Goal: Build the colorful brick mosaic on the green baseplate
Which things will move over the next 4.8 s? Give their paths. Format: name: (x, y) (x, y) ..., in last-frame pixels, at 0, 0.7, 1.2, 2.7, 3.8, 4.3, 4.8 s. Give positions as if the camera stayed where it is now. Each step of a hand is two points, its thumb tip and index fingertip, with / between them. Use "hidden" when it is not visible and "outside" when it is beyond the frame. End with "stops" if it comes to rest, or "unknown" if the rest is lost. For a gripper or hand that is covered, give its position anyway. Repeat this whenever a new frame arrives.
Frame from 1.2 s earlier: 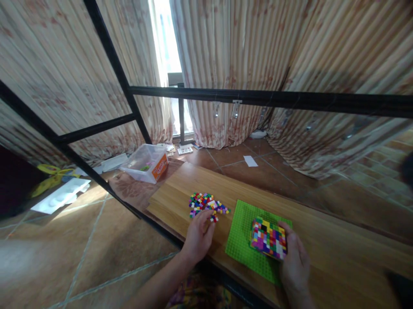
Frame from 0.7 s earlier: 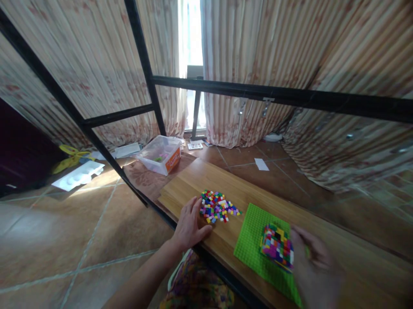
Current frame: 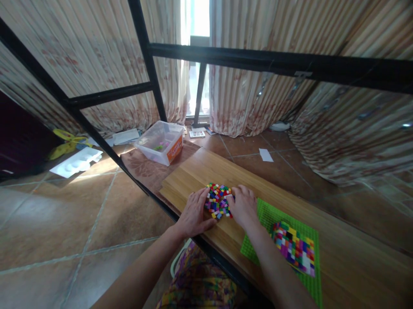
small red brick: hidden hidden (244, 208) (310, 243) (293, 234) (290, 225) (286, 223)
left hand: (214, 222)/(212, 190) (215, 219)/(211, 190) (231, 218)/(228, 205) (247, 235)/(241, 238) (248, 237)/(244, 241) stops
right hand: (229, 195)/(230, 190) (230, 201)/(231, 203) (243, 216)/(244, 214) (319, 248)/(308, 239) (297, 237)/(291, 229) (294, 228)/(286, 223) (287, 226)/(283, 221)

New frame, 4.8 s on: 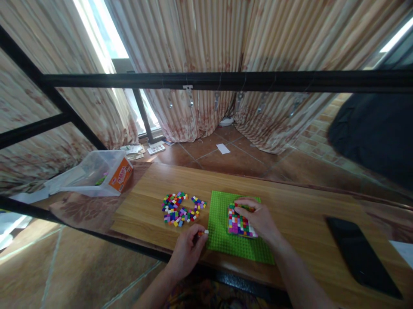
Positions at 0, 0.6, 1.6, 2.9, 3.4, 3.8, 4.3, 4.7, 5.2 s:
long white brick: (206, 232) (206, 235) (205, 230) (247, 220) (246, 218) (226, 225) (203, 223) (202, 225) (201, 228)
left hand: (208, 234)/(207, 240) (208, 237)/(208, 240) (204, 234)/(205, 236) (203, 233)/(201, 238) (204, 234)/(201, 237) (202, 230)/(202, 232) (199, 227)/(200, 226) (199, 228)/(199, 228) (199, 232)/(198, 232)
right hand: (236, 207)/(234, 204) (235, 209)/(233, 206) (205, 235)/(202, 232) (247, 223)/(246, 219) (250, 220)/(248, 219) (230, 229)/(227, 228) (206, 225)/(207, 229) (204, 227)/(201, 226) (199, 231)/(196, 235)

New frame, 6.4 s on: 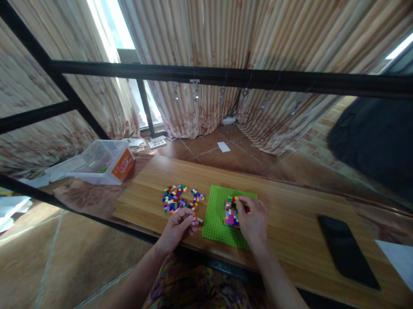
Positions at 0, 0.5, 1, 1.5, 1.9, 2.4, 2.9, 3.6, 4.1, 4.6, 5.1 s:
right hand: (238, 200)/(237, 200) (238, 202)/(238, 202) (240, 203)/(235, 198) (238, 201)/(233, 199) (238, 201)/(233, 200) (236, 200)/(231, 201) (237, 201)/(233, 199) (200, 219)/(195, 216) (251, 205)/(248, 203) (238, 199)/(235, 197) (235, 201)/(234, 198)

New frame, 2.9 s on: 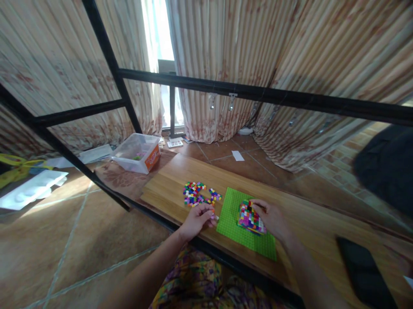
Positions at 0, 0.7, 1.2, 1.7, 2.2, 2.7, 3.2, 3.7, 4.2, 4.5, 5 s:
small white brick: hidden hidden hidden hidden hidden hidden hidden hidden (221, 215) (260, 208) (256, 205)
right hand: (253, 205)/(249, 204) (218, 214)/(213, 211) (268, 211)/(264, 208) (255, 204)/(251, 202) (252, 205)/(250, 202) (252, 205)/(250, 203) (226, 212)/(220, 211) (216, 215)/(210, 219) (224, 216)/(219, 216) (262, 210)/(255, 207) (258, 205)/(253, 205)

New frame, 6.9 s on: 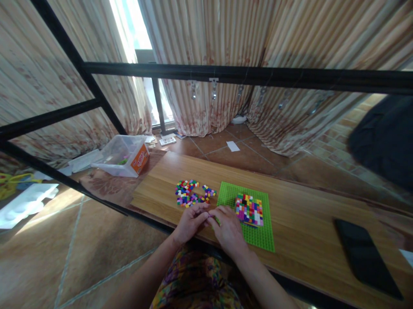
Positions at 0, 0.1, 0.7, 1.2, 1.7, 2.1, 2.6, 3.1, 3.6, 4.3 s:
long white brick: hidden hidden hidden (211, 213) (211, 213) (211, 213) (211, 214) (209, 215) (207, 210) (263, 199)
left hand: (210, 215)/(211, 209) (210, 214)/(211, 210) (210, 215)/(212, 215) (210, 213)/(211, 214) (210, 213)/(212, 214) (210, 214)/(212, 215) (210, 214)/(212, 215) (202, 208)/(204, 206) (200, 206)/(201, 204) (204, 208)/(205, 206)
right hand: (209, 217)/(207, 220) (209, 217)/(207, 219) (218, 219)/(212, 216) (255, 205)/(252, 205) (250, 198)/(249, 200) (247, 197)/(246, 196) (247, 201)/(247, 196) (232, 208)/(229, 207) (210, 210)/(208, 214) (265, 201)/(259, 200)

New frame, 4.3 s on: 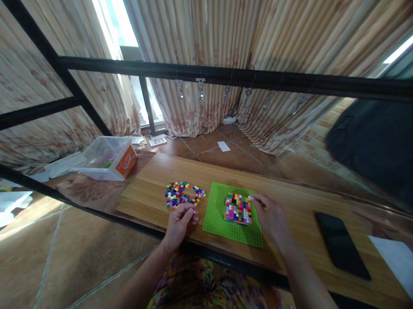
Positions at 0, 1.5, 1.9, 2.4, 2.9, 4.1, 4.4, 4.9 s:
left hand: (194, 210)/(196, 208) (198, 211)/(198, 209) (198, 213)/(199, 209) (199, 215)/(199, 209) (198, 212)/(199, 208) (201, 215)/(201, 210) stops
right hand: (253, 200)/(248, 199) (240, 214)/(235, 211) (206, 217)/(200, 216) (199, 218)/(194, 219) (244, 205)/(240, 203) (249, 196)/(248, 194) (241, 195)/(239, 194) (239, 196)/(238, 196)

